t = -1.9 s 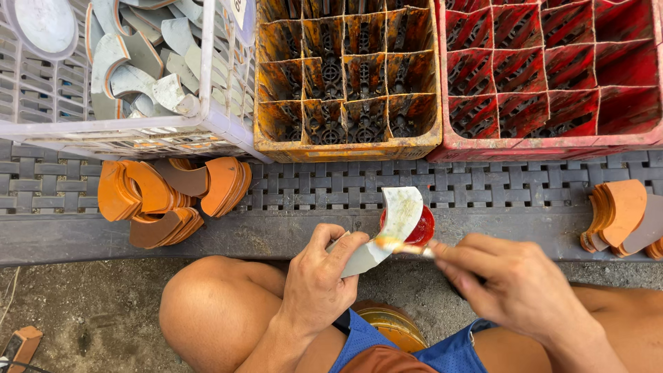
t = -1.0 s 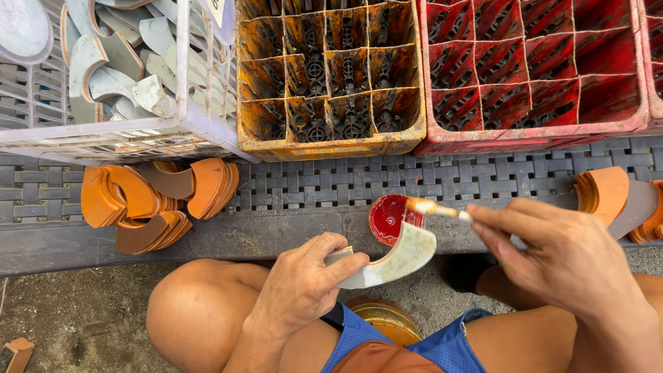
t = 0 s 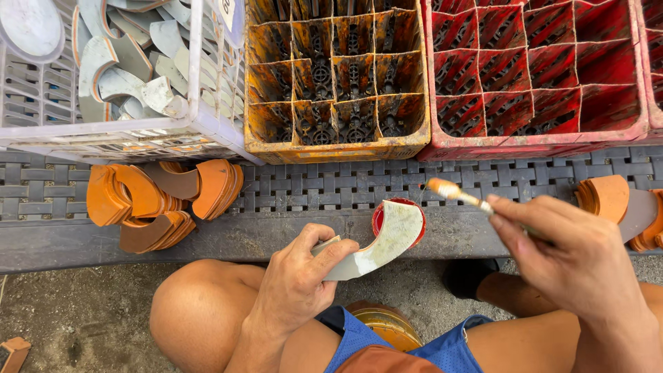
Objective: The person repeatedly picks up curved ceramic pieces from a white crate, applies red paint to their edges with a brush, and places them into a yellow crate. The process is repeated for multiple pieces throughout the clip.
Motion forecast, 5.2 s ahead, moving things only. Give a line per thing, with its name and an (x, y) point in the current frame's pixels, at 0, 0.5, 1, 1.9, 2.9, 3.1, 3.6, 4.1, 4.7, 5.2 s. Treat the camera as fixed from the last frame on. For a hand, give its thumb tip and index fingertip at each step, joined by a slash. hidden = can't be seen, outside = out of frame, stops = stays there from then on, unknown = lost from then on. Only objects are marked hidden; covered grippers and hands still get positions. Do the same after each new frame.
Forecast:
green and white toothbrush: (484, 206) (426, 239) (410, 261) (404, 252) (448, 233) (544, 172) (628, 182) (609, 186) (575, 195) (554, 194)
curved grey piece: (379, 251) (370, 241) (367, 237) (365, 226) (382, 257) (379, 253) outside hidden hidden hidden
left hand: (334, 267)/(351, 244) (329, 263)/(338, 225) (325, 262)/(335, 222) (327, 253)/(331, 218) (332, 269)/(346, 235) (337, 273)/(332, 233) outside outside outside outside
right hand: (494, 228)/(490, 205) (437, 265)/(426, 239) (434, 277)/(419, 253) (427, 268)/(421, 246) (472, 237)/(466, 212) (550, 195)/(558, 174) (631, 205)/(638, 188) (614, 201)/(623, 174) (583, 213)/(589, 182) (563, 215)/(565, 185)

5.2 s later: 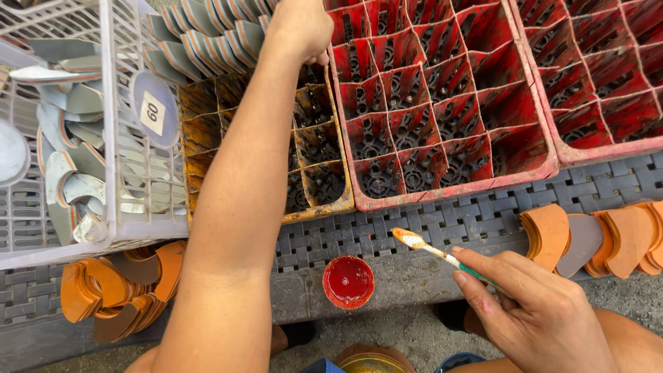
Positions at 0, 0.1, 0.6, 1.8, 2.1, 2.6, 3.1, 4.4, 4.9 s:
green and white toothbrush: (452, 260) (440, 262) (423, 269) (391, 293) (358, 295) (353, 322) (359, 333) (341, 274) (340, 274)
curved grey piece: hidden hidden hidden outside (256, 293) (227, 286) (228, 289) (280, 292) (277, 287)
left hand: (316, 22)/(323, 33) (331, 12)/(327, 38) (85, 100)/(56, 97) outside (251, 343)/(259, 334) (234, 327)/(243, 322) (234, 327)/(245, 320) (281, 347)/(291, 333) (282, 344)/(289, 336)
right hand: (462, 281)/(460, 250) (452, 284)/(450, 254) (429, 282)/(427, 256) (407, 317)/(400, 287) (377, 319)/(363, 289) (365, 334)/(359, 312) (369, 351)/(361, 322) (354, 301)/(344, 279) (345, 299)/(342, 275)

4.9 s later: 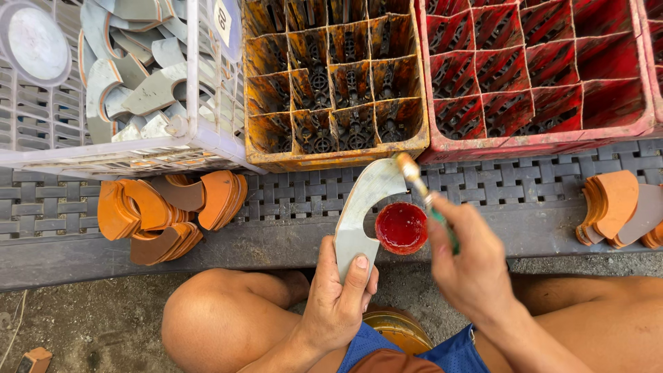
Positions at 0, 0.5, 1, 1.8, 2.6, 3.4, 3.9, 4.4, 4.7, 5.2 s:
green and white toothbrush: (427, 197) (399, 214) (406, 228) (417, 234) (463, 186) (478, 204) (479, 253) (490, 213) (413, 264) (431, 256)
curved grey piece: (356, 205) (346, 207) (361, 215) (369, 220) (343, 208) (383, 246) (399, 271) (388, 258) (373, 242) (375, 239)
left hand: (361, 258)/(364, 255) (358, 258)/(360, 252) (366, 263)/(369, 253) (372, 263)/(372, 261) (353, 259)/(350, 246) (348, 270)/(359, 236) (347, 281)/(370, 261) (345, 272)/(361, 247) (337, 264)/(349, 235) (336, 263)/(349, 233)
right hand: (428, 223)/(431, 198) (405, 236)/(410, 211) (423, 247)/(411, 222) (454, 254)/(428, 229) (464, 206)/(468, 181) (497, 233)/(487, 208) (502, 259)/(481, 231) (504, 237)/(497, 211) (441, 280)/(427, 255) (449, 277)/(433, 250)

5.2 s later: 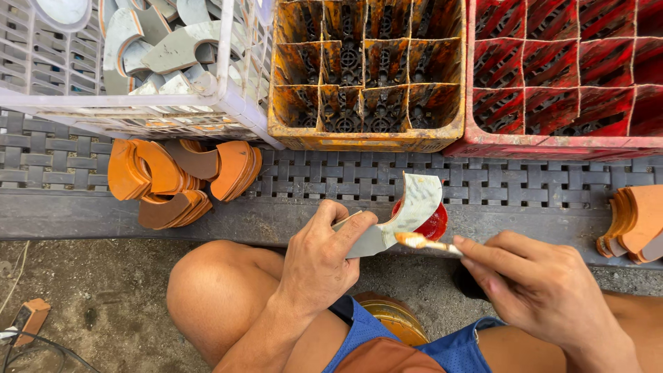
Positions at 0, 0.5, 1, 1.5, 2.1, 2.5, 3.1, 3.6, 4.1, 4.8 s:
green and white toothbrush: (452, 249) (440, 254) (503, 215) (517, 187) (464, 202) (443, 223) (416, 226) (431, 213) outside (635, 181)
curved grey piece: (396, 226) (396, 228) (405, 238) (408, 249) (384, 203) (384, 207) (385, 203) (375, 197) (78, 290) outside
left hand: (352, 246)/(371, 217) (352, 248)/(371, 218) (354, 250)/(376, 225) (359, 255)/(380, 229) (386, 243)/(383, 233) (388, 249)/(385, 235) (391, 250)/(382, 237) (386, 247)/(374, 235) (229, 257)/(169, 244) outside
right hand: (469, 272)/(455, 242) (462, 274)/(447, 249) (514, 238)/(510, 211) (531, 217)/(526, 191) (474, 225)/(476, 199) (459, 242)/(450, 219) (429, 252)/(426, 218) (436, 238)/(440, 210) outside (628, 208)/(649, 179)

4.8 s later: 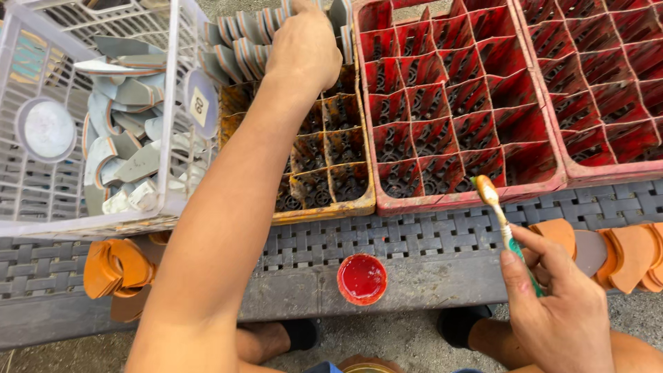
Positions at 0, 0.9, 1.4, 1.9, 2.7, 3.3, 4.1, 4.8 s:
green and white toothbrush: (507, 233) (494, 239) (477, 243) (454, 253) (392, 287) (371, 294) (375, 333) (383, 261)
curved grey piece: (143, 163) (143, 163) (143, 163) (143, 163) (37, 127) (236, 245) (249, 257) (310, 271)
left hand: (318, 50)/(294, 9) (310, 43)/(319, 21) (326, 60)/(331, 7) unknown
right hand: (505, 257)/(517, 230) (496, 264)/(504, 235) (480, 266)/(486, 238) (453, 269)/(463, 246) (409, 307)/(401, 279) (386, 316)/(376, 284) (386, 349)/(379, 329) (390, 285)/(386, 263)

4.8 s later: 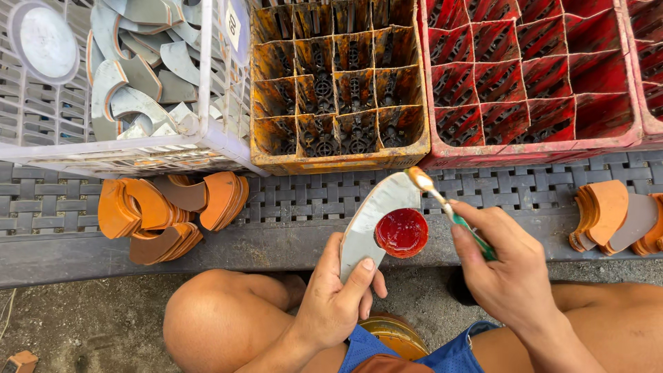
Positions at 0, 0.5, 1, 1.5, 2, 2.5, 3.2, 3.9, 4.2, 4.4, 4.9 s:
green and white toothbrush: (449, 210) (437, 203) (412, 219) (413, 211) (408, 245) (434, 238) (428, 204) (425, 249) (480, 208) (460, 243) (465, 249)
curved grey piece: (366, 218) (363, 217) (353, 213) (358, 216) (370, 225) (363, 221) (355, 213) (380, 239) (387, 250) (392, 264) (390, 261)
left hand: (367, 258)/(371, 247) (368, 261)/(371, 252) (365, 259)/(365, 249) (367, 258)/(366, 248) (375, 265)/(376, 253) (368, 261)/(370, 246) (364, 259)/(363, 244) (341, 267)/(354, 232) (345, 268)/(361, 239) (351, 273)/(369, 251) (346, 273)/(366, 249)
right hand: (455, 235)/(453, 213) (438, 232)/(438, 207) (421, 234)/(426, 211) (421, 238)/(419, 215) (438, 261)/(418, 237) (452, 256)/(436, 232) (434, 229)/(435, 206) (451, 266)/(436, 241) (492, 235)/(485, 212) (484, 262)/(472, 239) (486, 252)/(476, 227)

